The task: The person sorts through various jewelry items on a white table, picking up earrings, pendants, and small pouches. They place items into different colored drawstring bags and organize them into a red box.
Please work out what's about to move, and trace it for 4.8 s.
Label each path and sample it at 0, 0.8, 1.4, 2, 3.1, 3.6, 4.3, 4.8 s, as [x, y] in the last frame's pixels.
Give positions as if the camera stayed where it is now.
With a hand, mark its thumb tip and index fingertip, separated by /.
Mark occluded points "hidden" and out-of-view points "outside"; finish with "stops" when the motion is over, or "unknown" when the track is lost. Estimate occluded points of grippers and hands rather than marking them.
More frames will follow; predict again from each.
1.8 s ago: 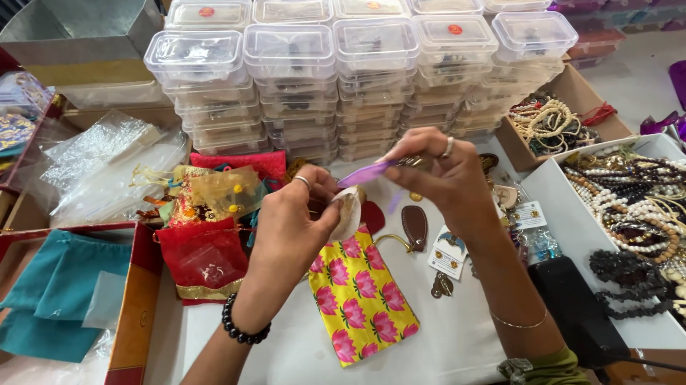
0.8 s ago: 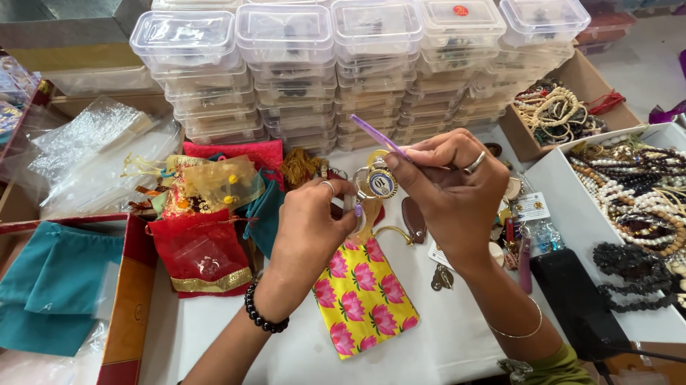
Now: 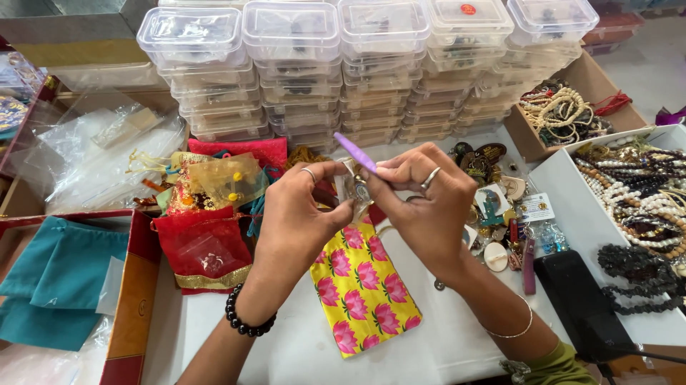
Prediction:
sheer beige organza pouch: [354, 195] [342, 202] [353, 212] hidden [284, 178] stops
yellow drawstring bag with pink lotus print: [362, 287] [362, 287] [362, 287] [362, 287] [306, 237] [313, 235] [332, 250] [332, 248]
red ornament with mustard tassels: [375, 207] [375, 207] [375, 207] [375, 207] [366, 205] [427, 145] [432, 178] [377, 177]
left hand: [352, 205]/[341, 170] [340, 198]/[347, 163] [337, 200]/[343, 182] [289, 181]/[288, 175] [354, 268]/[340, 246] [358, 266]/[351, 260] [377, 283]/[374, 264] [369, 276]/[369, 267]
right hand: [372, 171]/[386, 174] [366, 208]/[348, 193] [365, 195]/[359, 173] [359, 244]/[350, 231] [368, 212]/[365, 173] [424, 149]/[427, 131] [434, 173]/[431, 160] [374, 176]/[384, 140]

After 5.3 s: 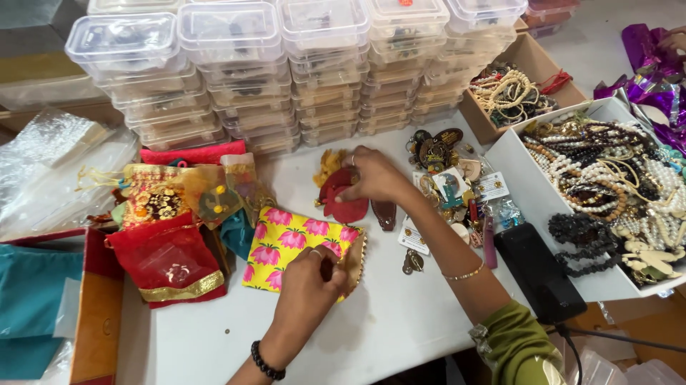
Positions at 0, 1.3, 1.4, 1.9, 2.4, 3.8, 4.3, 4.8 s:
yellow drawstring bag with pink lotus print: [300, 251] [293, 257] [292, 256] [293, 257] [288, 251] [318, 194] [357, 204] [348, 262]
red ornament with mustard tassels: [341, 190] [360, 242] [357, 250] [352, 264] [351, 262] hidden hidden hidden
left hand: [338, 270]/[334, 266] [330, 255]/[328, 251] [330, 257]/[323, 252] [321, 253]/[315, 242] [326, 257]/[327, 239] [350, 277]/[347, 264] [362, 289]/[360, 273] [364, 303]/[302, 248]
right hand: [340, 201]/[345, 170] [351, 248]/[354, 235] [350, 257]/[353, 240] [360, 272]/[369, 256] [353, 264]/[358, 256] [365, 253]/[364, 248] [387, 227]/[377, 219] [369, 273]/[359, 258]

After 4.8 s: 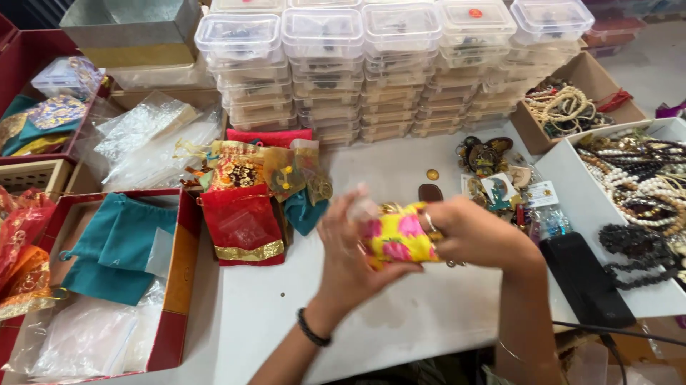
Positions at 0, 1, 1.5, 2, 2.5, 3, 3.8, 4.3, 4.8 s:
yellow drawstring bag with pink lotus print: [402, 235] [382, 242] [343, 248] [277, 193] [274, 200] [278, 190] stops
bunch of assorted fabric pouches: [41, 126] [41, 126] [41, 126] [41, 126] [41, 126] [37, 118] [31, 104] [51, 104] outside
left hand: [419, 264]/[374, 207] [356, 219]/[358, 209] [296, 227]/[304, 217] [288, 239]/[263, 209] [285, 252]/[266, 196] [107, 150]/[69, 116] [111, 98]/[91, 107] [89, 127]/[67, 100] outside
right hand: [420, 246]/[412, 233] [403, 244]/[394, 211] [366, 266]/[348, 241] [304, 192]/[306, 164] [333, 177]/[328, 167] [339, 159]/[342, 145] [333, 168]/[334, 154] [333, 182]/[334, 167] [326, 186]/[324, 176]

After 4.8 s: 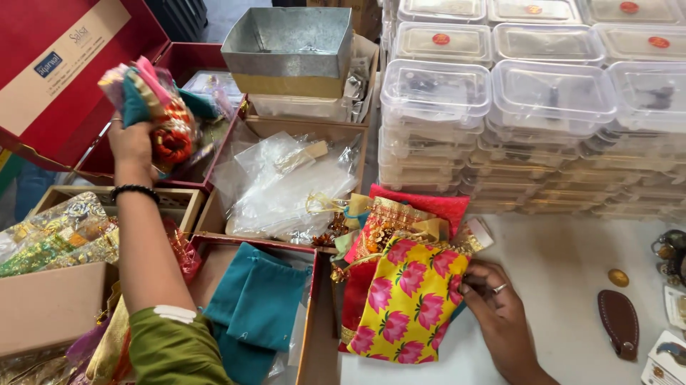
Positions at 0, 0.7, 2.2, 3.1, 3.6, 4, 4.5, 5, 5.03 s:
bunch of assorted fabric pouches: [155, 107] [314, 98] [605, 271] [623, 278] stops
lavender organza pouch with gold print: hidden hidden [592, 249] [554, 280] [538, 308] [523, 303] [542, 296] stops
gold organza pouch: hidden hidden [513, 203] [521, 216] stops
brown leather key fob: [618, 322] [618, 322] [674, 306] outside stops
left hand: [151, 115]/[136, 100] [293, 126]/[291, 103] [536, 276]/[569, 259] [532, 315]/[535, 285] [528, 293]/[529, 282] [552, 319]/[532, 309] [535, 315]/[528, 296] [528, 297]/[489, 244] [519, 291]/[490, 247]
right hand: [463, 287]/[461, 271] [492, 284]/[496, 266] [655, 264]/[651, 256] [573, 289]/[567, 274] [571, 302]/[558, 289] [541, 314]/[557, 314] [555, 310]/[569, 310] [557, 312]/[552, 284] [556, 315]/[550, 283]

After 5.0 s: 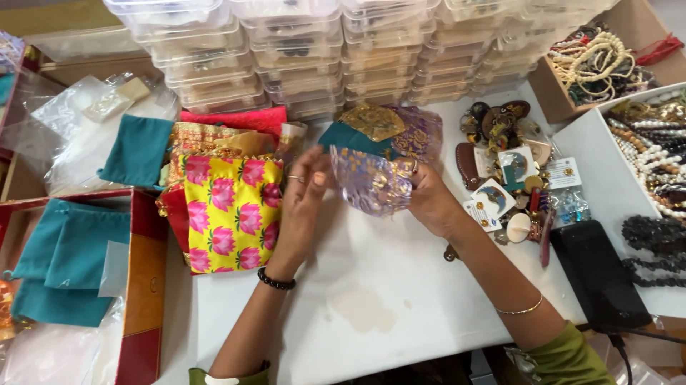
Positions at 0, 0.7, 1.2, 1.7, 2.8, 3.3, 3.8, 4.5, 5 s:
lavender organza pouch with gold print: [372, 182] [374, 173] [375, 204] [364, 210] [372, 190] [376, 193] [347, 224] [329, 264] [323, 224]
left hand: [326, 177]/[313, 146] [339, 188]/[327, 174] [386, 228]/[375, 175] [376, 225]/[362, 186] [371, 209]/[371, 184] [374, 210]/[375, 184] [365, 226]/[340, 158] [442, 139]/[443, 137] [510, 172]/[513, 176]
right hand: [385, 195]/[381, 169] [388, 184]/[389, 158] [369, 210]/[366, 189] [422, 185]/[413, 169] [479, 146]/[507, 133] [468, 124]/[468, 109] [346, 209]/[340, 202] [333, 240]/[329, 230] [344, 242]/[334, 223]

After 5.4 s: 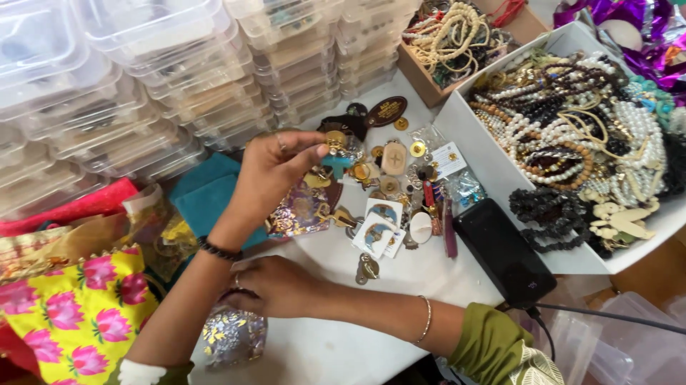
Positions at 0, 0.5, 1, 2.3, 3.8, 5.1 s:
lavender organza pouch with gold print: [233, 336] [234, 342] [241, 335] [208, 317] [209, 301] [244, 350]
gold organza pouch: [271, 148] [271, 148] [271, 148] [271, 148] [271, 148] [318, 150]
teal charm keychain with gold rings: [337, 156] [301, 191] [269, 212] [273, 217] stops
long mauve tag keychain: [449, 231] [449, 231] [449, 231] [421, 230] [346, 178] [346, 178]
left hand: [324, 154]/[326, 146] [284, 195]/[282, 167] [244, 218]/[243, 204] [392, 216]/[425, 203] [406, 182]/[435, 170] [334, 186]/[335, 173]
right hand: [229, 308]/[227, 299] [236, 307]/[238, 296] [244, 300]/[242, 290] [228, 314]/[215, 303] [238, 307]/[221, 294] [223, 319]/[222, 304]

